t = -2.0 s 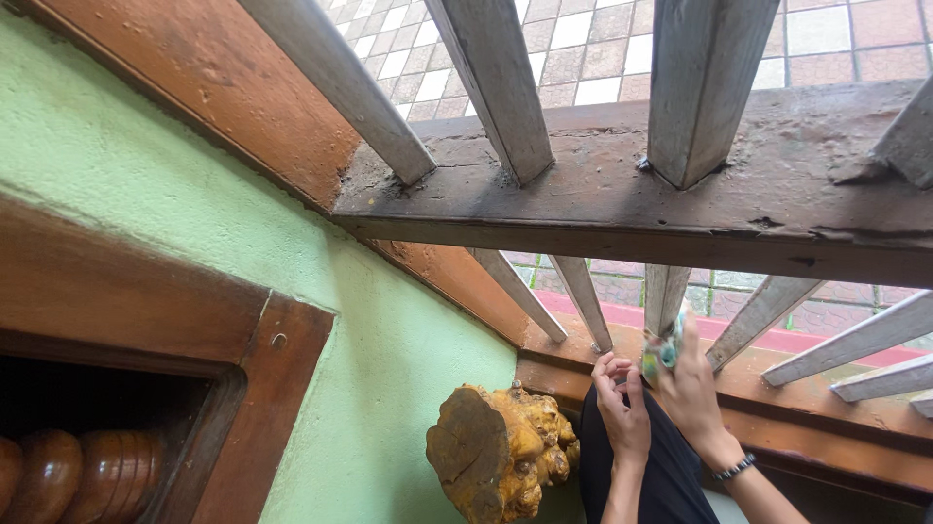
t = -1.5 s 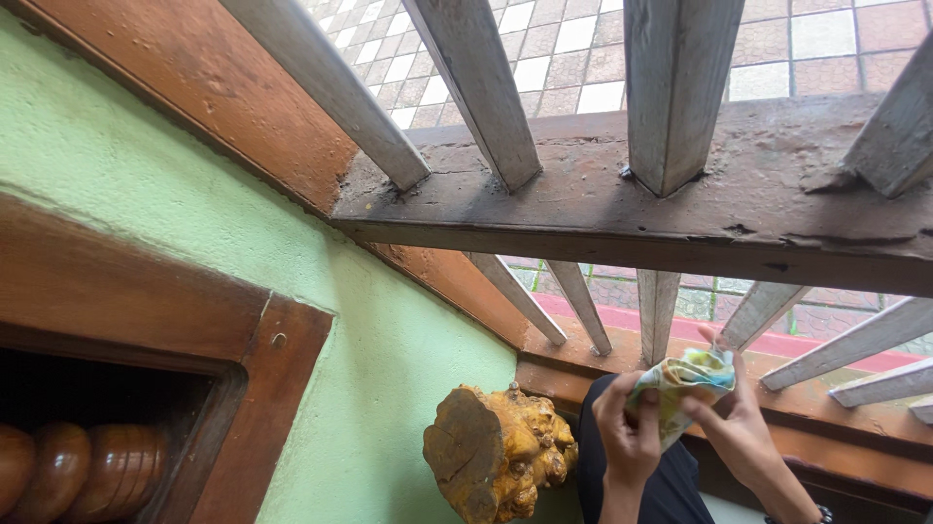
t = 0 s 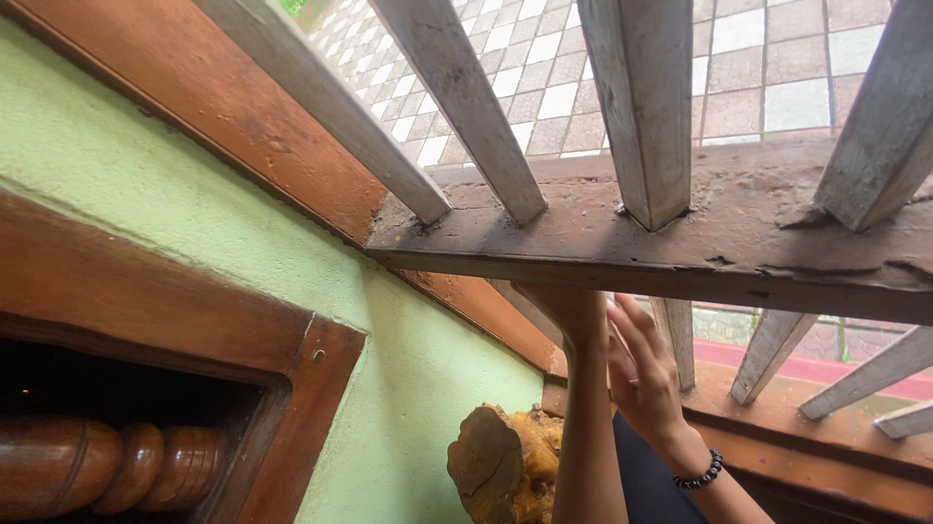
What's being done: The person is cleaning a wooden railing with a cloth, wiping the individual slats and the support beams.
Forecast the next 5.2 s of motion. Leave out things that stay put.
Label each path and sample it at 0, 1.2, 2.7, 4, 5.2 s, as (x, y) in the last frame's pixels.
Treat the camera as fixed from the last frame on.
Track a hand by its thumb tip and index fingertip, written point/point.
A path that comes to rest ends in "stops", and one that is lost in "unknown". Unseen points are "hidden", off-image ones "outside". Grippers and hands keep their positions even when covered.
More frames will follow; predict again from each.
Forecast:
floral patterned cloth: hidden hidden hidden (566, 313) (608, 353)
left hand: (569, 250)/(553, 247) (572, 386)/(516, 376) (522, 285)/(514, 266) (550, 304)/(550, 302) (600, 359)/(595, 339)
right hand: (612, 339)/(613, 304) (532, 283)/(543, 287) (584, 285)/(563, 306) (594, 308)/(579, 302) (623, 356)/(619, 330)

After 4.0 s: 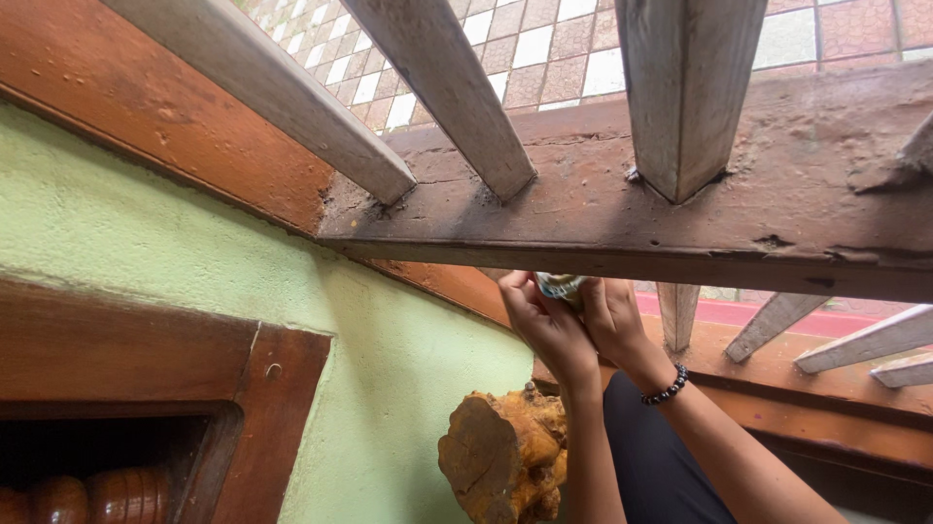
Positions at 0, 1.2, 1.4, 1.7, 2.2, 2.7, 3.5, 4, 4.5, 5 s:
floral patterned cloth: (561, 287) (607, 322) (613, 327) (620, 354) (638, 381) (609, 344) (447, 276) (454, 259) (476, 255) (479, 251)
left hand: (544, 279)/(543, 277) (599, 329)/(592, 308) (597, 335)/(577, 308) (616, 370)/(588, 347) (618, 381)/(582, 349) (491, 399)/(459, 377) (472, 370)/(441, 351) (487, 375)/(462, 355) (491, 364)/(466, 346) (497, 358)/(472, 339)
right hand: (592, 279)/(574, 272) (623, 322)/(616, 295) (612, 332)/(615, 299) (622, 366)/(635, 334) (653, 370)/(636, 333) (613, 372)/(616, 320) (459, 300)/(440, 268) (462, 246)/(491, 203) (483, 255)/(513, 218) (505, 216)/(529, 196)

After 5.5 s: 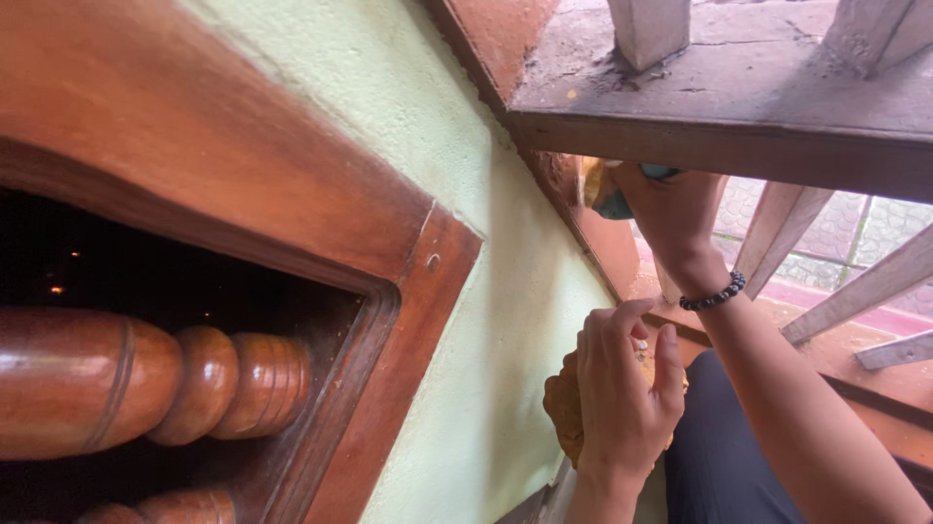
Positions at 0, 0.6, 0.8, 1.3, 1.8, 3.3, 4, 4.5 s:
floral patterned cloth: (612, 186) (680, 211) (721, 246) (644, 232) (613, 207) (680, 330) (679, 256) (666, 304)
left hand: (670, 333)/(644, 305) (678, 334)/(652, 305) (674, 336)/(646, 307) (674, 344)/(651, 317) (668, 349)/(644, 320) (670, 343)/(651, 318) stops
right hand: (623, 159)/(635, 157) (675, 221)/(671, 208) (720, 263)/(730, 244) (662, 248)/(645, 226) (654, 191)/(662, 195) (692, 343)/(687, 326) (684, 255)/(677, 245) (675, 288)/(665, 272)

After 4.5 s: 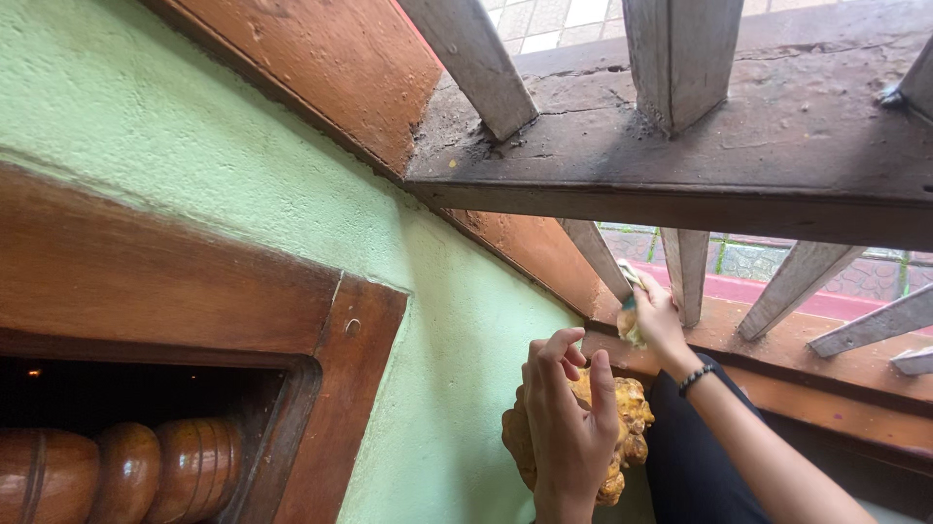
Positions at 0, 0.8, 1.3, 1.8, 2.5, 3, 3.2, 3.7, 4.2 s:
floral patterned cloth: (631, 306) (580, 282) (613, 280) (538, 234) (553, 249) (562, 260) (556, 243) (552, 237) (559, 233)
left hand: (604, 356)/(579, 332) (601, 359)/(579, 338) (601, 362)/(580, 339) (604, 361)/(580, 339) (596, 345)/(566, 319) (530, 241)/(527, 239) (501, 237)/(498, 236) (522, 233)/(496, 204) (530, 227)/(497, 196)
right hand: (636, 289)/(625, 275) (594, 237)/(582, 242) (620, 272)/(607, 253) (562, 260)/(548, 226) (557, 263)/(547, 232) (574, 264)/(580, 228) (586, 224)/(603, 196) (591, 199)/(584, 195) (591, 193)/(581, 199)

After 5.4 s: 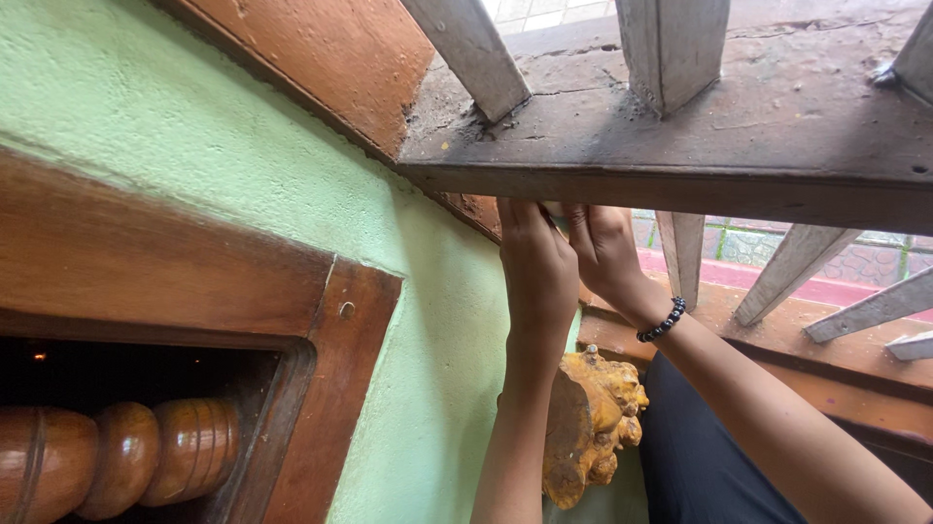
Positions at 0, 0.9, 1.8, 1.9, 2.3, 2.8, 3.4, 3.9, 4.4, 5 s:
floral patterned cloth: (555, 218) (571, 244) (583, 264) (582, 246) (592, 256) (597, 263) (618, 286) (614, 293) (606, 287) (616, 294)
left hand: (555, 200)/(536, 174) (569, 258)/(562, 259) (569, 317)/(557, 293) (571, 318)/(560, 297) (573, 322)/(557, 301) (576, 321)/(555, 300) (581, 323)/(556, 301) (580, 326)/(554, 303) (579, 324)/(555, 302) (587, 329)/(561, 306)
right hand: (570, 199)/(566, 193) (602, 263)/(599, 218) (602, 264)/(596, 253) (599, 250)/(598, 242) (611, 234)/(596, 224) (582, 271)/(599, 246) (620, 297)/(623, 268) (624, 310)/(624, 280) (622, 298)/(619, 269) (633, 307)/(622, 279)

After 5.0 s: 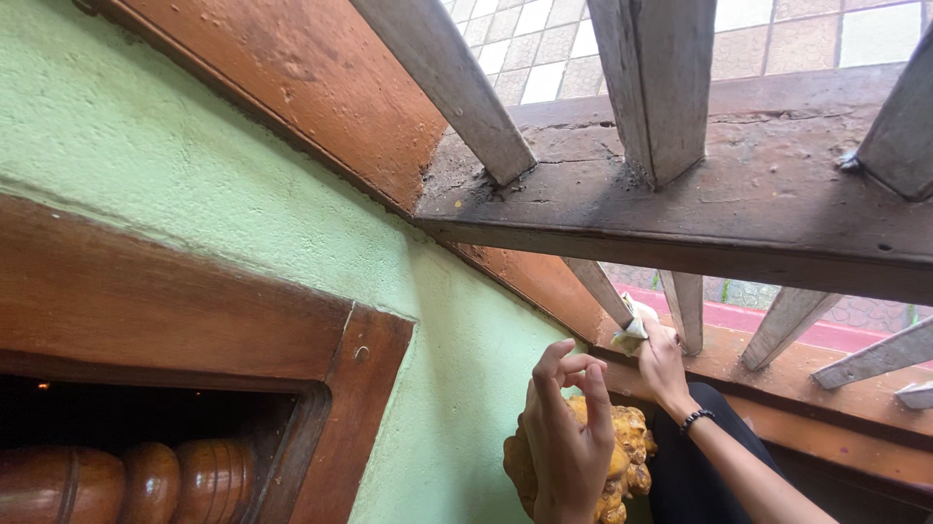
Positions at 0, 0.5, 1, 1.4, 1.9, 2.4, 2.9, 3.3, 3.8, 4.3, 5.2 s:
floral patterned cloth: (634, 326) (638, 313) (626, 315) (584, 285) (669, 382) outside hidden hidden hidden hidden hidden
left hand: (594, 367)/(568, 344) (600, 374)/(576, 348) (596, 373)/(573, 347) (594, 374)/(571, 347) (593, 377)/(563, 347) outside unknown
right hand: (652, 340)/(640, 311) (649, 314)/(634, 308) (639, 298)/(612, 298) (611, 273)/(593, 273) (690, 381)/(667, 350) outside unknown

